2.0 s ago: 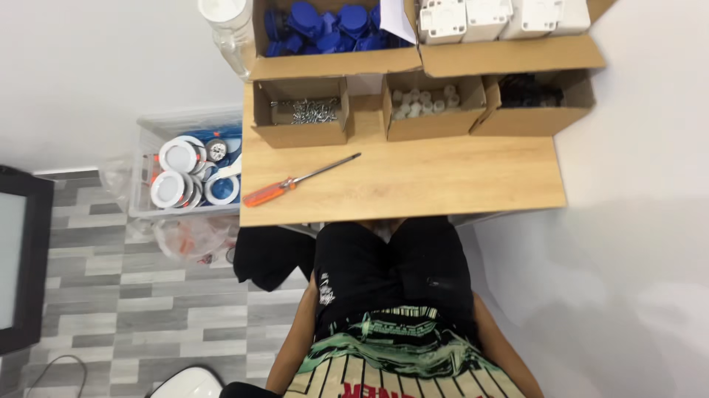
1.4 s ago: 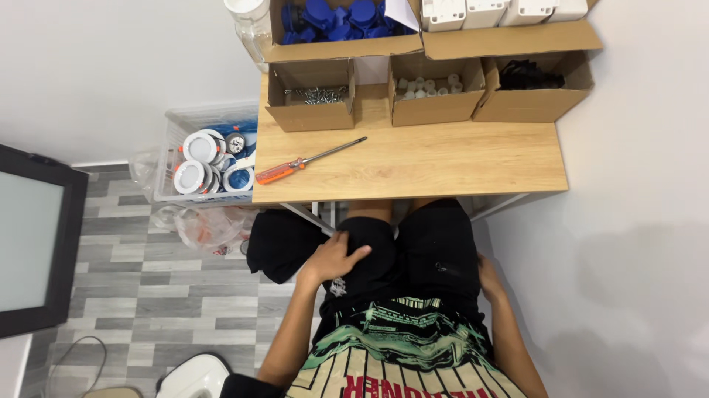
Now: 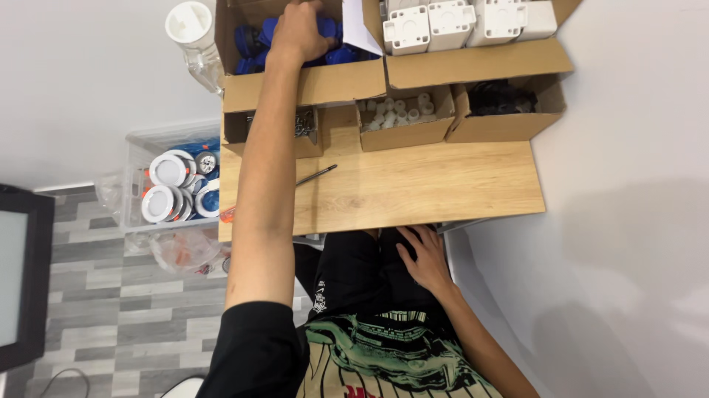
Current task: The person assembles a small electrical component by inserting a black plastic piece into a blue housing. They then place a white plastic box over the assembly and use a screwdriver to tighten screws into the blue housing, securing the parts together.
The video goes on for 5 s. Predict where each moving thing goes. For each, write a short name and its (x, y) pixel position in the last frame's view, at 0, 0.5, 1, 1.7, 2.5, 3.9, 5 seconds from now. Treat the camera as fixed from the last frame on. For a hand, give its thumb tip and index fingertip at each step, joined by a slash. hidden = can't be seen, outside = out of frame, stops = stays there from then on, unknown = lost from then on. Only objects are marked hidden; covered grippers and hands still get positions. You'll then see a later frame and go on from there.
blue socket housing with black core: hidden (260, 48) (386, 199) (383, 197) (387, 212) (382, 195) (387, 201)
black square gasket: hidden hidden hidden hidden hidden (404, 196) (388, 197)
left hand: (333, 44)/(321, 14) (273, 68)/(235, 19) (390, 221)/(383, 189) (400, 219)/(385, 176) (399, 233)/(388, 187) (393, 213)/(394, 205) (375, 204)/(381, 203)
right hand: (400, 246)/(398, 227) (456, 211)/(439, 230) (502, 123)/(502, 104) (485, 101)/(511, 76) (505, 94)/(501, 90) (426, 202)/(423, 197) (404, 204)/(400, 202)

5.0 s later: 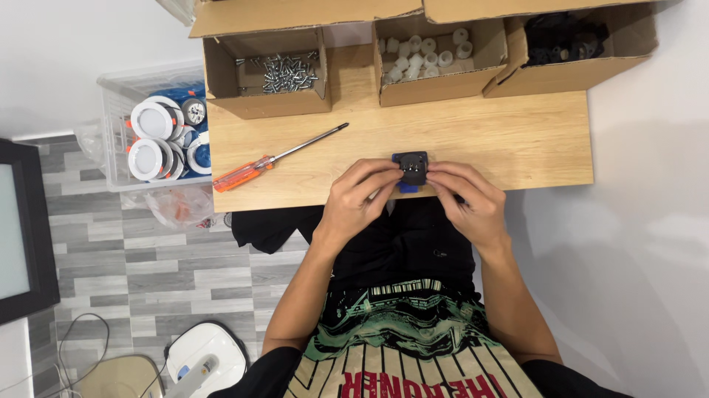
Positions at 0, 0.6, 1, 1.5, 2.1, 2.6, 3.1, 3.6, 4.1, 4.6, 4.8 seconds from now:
left hand: (395, 175)/(403, 174) (395, 175)/(402, 172) (399, 177)/(402, 173) (400, 183)/(403, 177) (396, 189)/(399, 190) (404, 201)/(399, 194) (417, 203)/(400, 172) (414, 199)/(396, 169) (415, 197)/(396, 169) (413, 193)/(396, 165) (412, 192)/(396, 164)

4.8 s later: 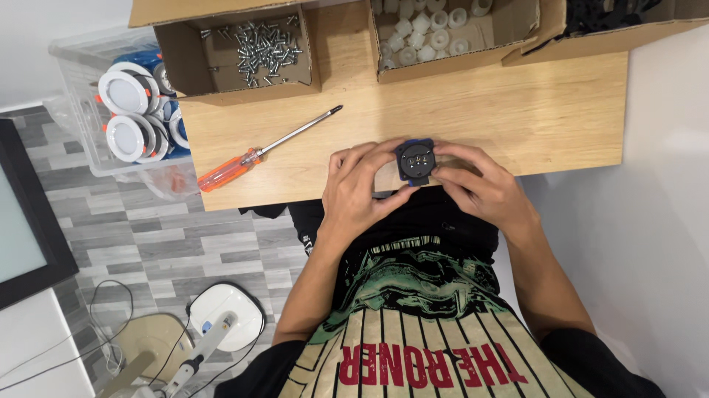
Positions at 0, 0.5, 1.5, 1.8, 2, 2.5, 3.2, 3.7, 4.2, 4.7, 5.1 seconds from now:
blue socket housing with black core: (415, 161) (418, 159) (417, 158) (416, 159) (416, 159) (409, 161) (414, 155) (406, 153) (402, 143) (394, 148) (384, 144)
black square gasket: (415, 164) (418, 161) (417, 159) (416, 160) (416, 160) (409, 162) (414, 157) (406, 153) (402, 144) (394, 150) (386, 147)
left hand: (414, 183)/(396, 156) (415, 182)/(397, 154) (415, 180)/(401, 154) (415, 181)/(399, 152) (413, 181)/(396, 151) (409, 181)/(399, 156) (396, 158)/(399, 143) (390, 148)/(388, 139) (390, 159)/(387, 130) (387, 164)/(384, 131) (393, 161)/(379, 123)
right hand: (435, 173)/(433, 175) (421, 179)/(419, 178) (420, 179)/(419, 177) (422, 178)/(419, 178) (420, 179)/(417, 181) (444, 147)/(429, 135) (433, 139)/(432, 126) (428, 142)/(421, 129) (422, 157)/(415, 121) (420, 158)/(404, 129) (495, 73)/(493, 15)

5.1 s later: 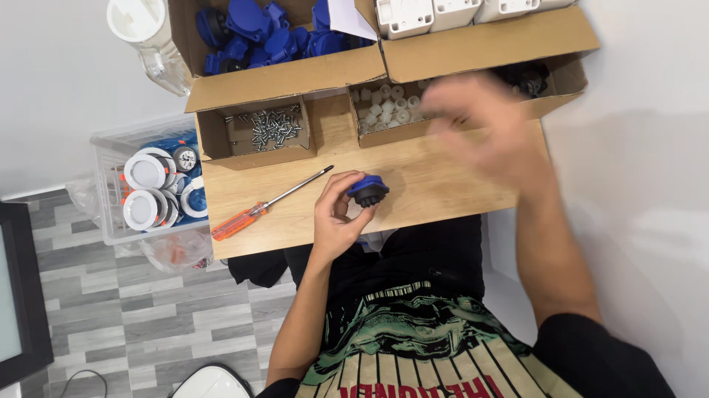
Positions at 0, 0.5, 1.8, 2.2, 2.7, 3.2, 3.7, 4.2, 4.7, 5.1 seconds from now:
blue socket housing with black core: (368, 190) (352, 197) (373, 189) (392, 192) (392, 194) (391, 194) (391, 194) (393, 195) stops
black square gasket: (369, 192) (353, 197) (383, 189) hidden hidden hidden hidden hidden hidden hidden
white plastic box: (556, 3) hidden (397, 194) (398, 198) (395, 200) (393, 197) (392, 194) (395, 197) (398, 199) (398, 202)
left hand: (376, 203)/(362, 174) (367, 205)/(360, 178) (384, 213)/(362, 180) (402, 213)/(397, 189) (404, 215)/(398, 191) (405, 209)/(399, 193) (404, 213)/(400, 190) (404, 217)/(395, 196) (398, 214)/(400, 192) (400, 220)/(396, 193)
right hand: (434, 130)/(424, 96) (520, 18)/(546, 11) (389, 217)/(392, 177) (393, 215)/(395, 178) (392, 215)/(395, 179) (392, 217)/(395, 178) (417, 205)/(408, 144) (383, 112)/(385, 109) (387, 111)/(389, 107) (405, 119)/(404, 102)

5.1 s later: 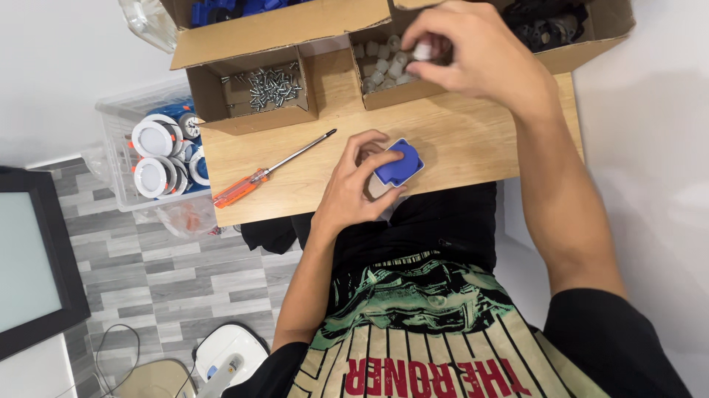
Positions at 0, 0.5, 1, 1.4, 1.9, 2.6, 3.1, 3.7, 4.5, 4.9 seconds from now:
blue socket housing with black core: (399, 163) (399, 166) (395, 171) (394, 168) (397, 171) (393, 175) (396, 181) (391, 186) (392, 190) (394, 194)
small white threaded plug: (422, 51) (452, 122) (443, 166) (432, 179) (425, 181) (420, 182) (424, 182) (420, 183) hidden hidden
left hand: (404, 186)/(399, 156) (401, 189)/(399, 171) (407, 196)/(394, 164) (411, 194)/(409, 161) (411, 191)/(409, 162) (409, 193)/(402, 167) (411, 194)/(405, 173) (407, 195)/(399, 177) (404, 194)/(398, 185) (409, 201)/(401, 191)
right hand: (410, 70)/(409, 49) (447, 128)/(448, 115) (444, 176)/(447, 161) (432, 188)/(435, 174) (426, 186)/(429, 176) (420, 186)/(421, 175) (421, 184)/(423, 177) (417, 184)/(419, 180) (422, 181)/(420, 169) (430, 187)/(429, 193)

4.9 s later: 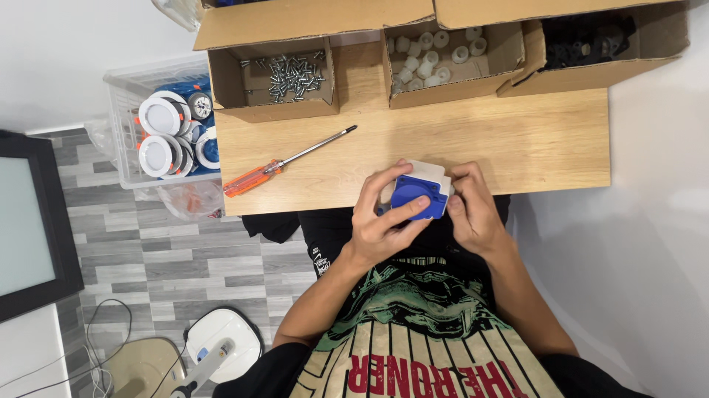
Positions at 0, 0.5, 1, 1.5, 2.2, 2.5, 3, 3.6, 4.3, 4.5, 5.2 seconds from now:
blue socket housing with black core: (418, 199) (399, 173) (401, 167) stops
white plastic box: (424, 178) (399, 171) stops
orange-handled screwdriver: (284, 163) (284, 163) (284, 163) (283, 160) (245, 175) (196, 95) (226, 69) (209, 108) (337, 219) (340, 214) (354, 208)
small silver screw: hidden hidden hidden hidden hidden hidden hidden (274, 53) (445, 189) (444, 186) (465, 180)
left hand: (435, 208)/(430, 199) (416, 185)/(408, 166) (419, 190)/(400, 155) (275, 184)/(246, 159) (223, 204)/(144, 210) (184, 116)/(100, 111) (210, 80)/(173, 65) (200, 143)/(107, 154) (294, 255)/(221, 243) (297, 245)/(230, 229) (312, 235)/(256, 218)
right hand: (456, 195)/(452, 200) (446, 150)/(448, 156) (439, 151)/(443, 160) (435, 151)/(441, 161) (435, 155)/(439, 164) (433, 155)/(438, 164) (436, 157)/(439, 161) (434, 155)/(436, 164) (449, 194)/(450, 176) (447, 187)/(447, 176) (471, 180)/(472, 174)

